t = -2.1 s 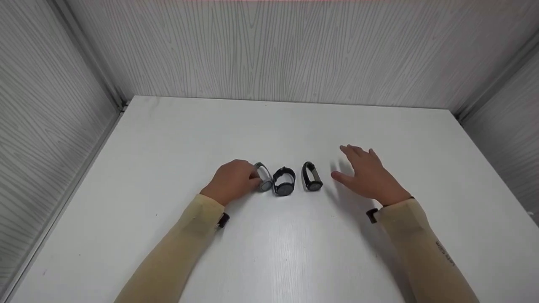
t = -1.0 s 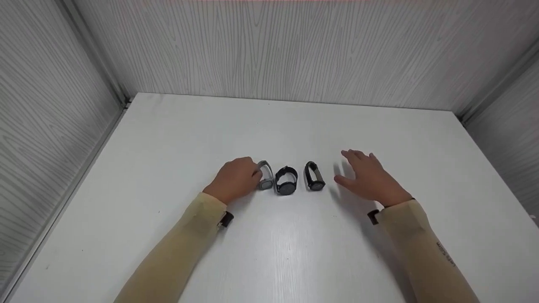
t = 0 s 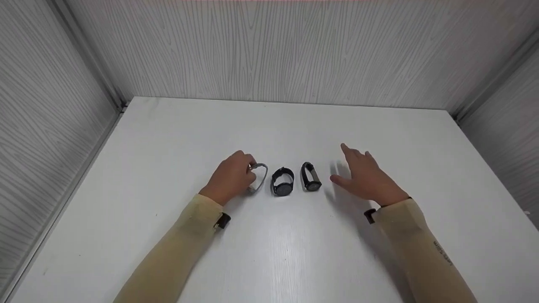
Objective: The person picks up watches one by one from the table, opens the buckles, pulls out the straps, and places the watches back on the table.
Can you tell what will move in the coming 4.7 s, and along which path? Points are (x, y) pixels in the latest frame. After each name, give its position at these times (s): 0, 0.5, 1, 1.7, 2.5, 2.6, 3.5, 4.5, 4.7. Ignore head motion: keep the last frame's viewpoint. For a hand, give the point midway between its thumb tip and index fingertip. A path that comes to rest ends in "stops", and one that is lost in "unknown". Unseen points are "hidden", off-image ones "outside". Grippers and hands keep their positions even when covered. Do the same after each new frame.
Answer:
gray wristwatch: (258, 177) (265, 176) (281, 180) (292, 180) (299, 180) (299, 180) (295, 176) (302, 172) (302, 171)
left hand: (249, 168) (262, 164) (277, 172) (289, 176) (298, 172) (298, 174) (286, 172) (298, 169) (298, 170)
right hand: (333, 157) (310, 158) (287, 169) (295, 174) (305, 167) (307, 168) (302, 171) (307, 165) (307, 166)

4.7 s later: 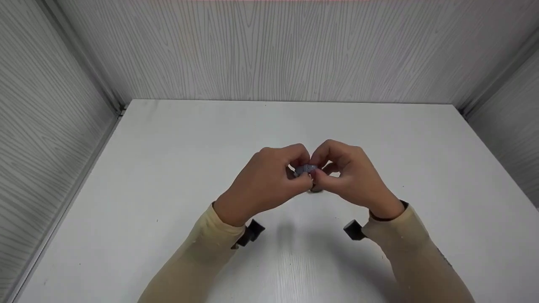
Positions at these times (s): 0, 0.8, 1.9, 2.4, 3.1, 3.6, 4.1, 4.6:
left hand: (301, 172) (302, 168) (303, 164) (300, 164) stops
right hand: (311, 167) (308, 167) (308, 161) (306, 161) (305, 166) (305, 160) (302, 157) (302, 163)

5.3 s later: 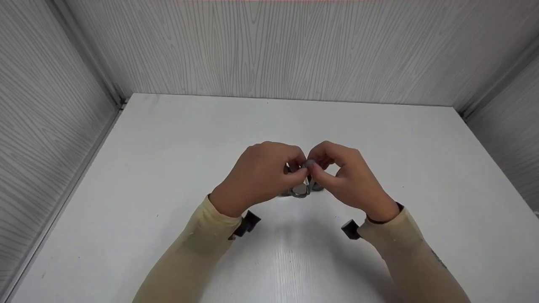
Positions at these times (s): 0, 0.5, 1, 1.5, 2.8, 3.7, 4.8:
left hand: (300, 166) (303, 162) (304, 161) (305, 165) (308, 160) (302, 165) (310, 155)
right hand: (305, 162) (308, 155) (309, 155) (311, 159) (313, 152) (307, 160) (310, 151)

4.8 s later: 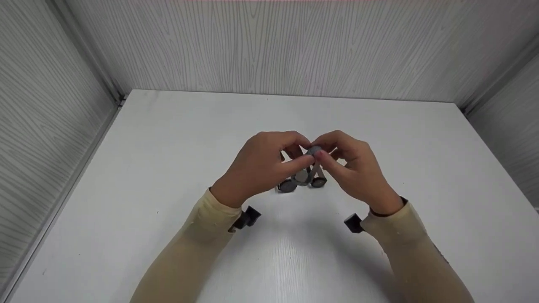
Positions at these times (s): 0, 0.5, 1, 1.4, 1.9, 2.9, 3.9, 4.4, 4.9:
gray wristwatch: (307, 167) (305, 169) (307, 165) (308, 164) (308, 172) (308, 168) (299, 178) stops
left hand: (310, 153) (309, 157) (313, 152) (310, 148) (307, 158) (305, 153) (295, 161) stops
right hand: (310, 148) (308, 151) (311, 147) (309, 147) (308, 153) (306, 148) (297, 159) stops

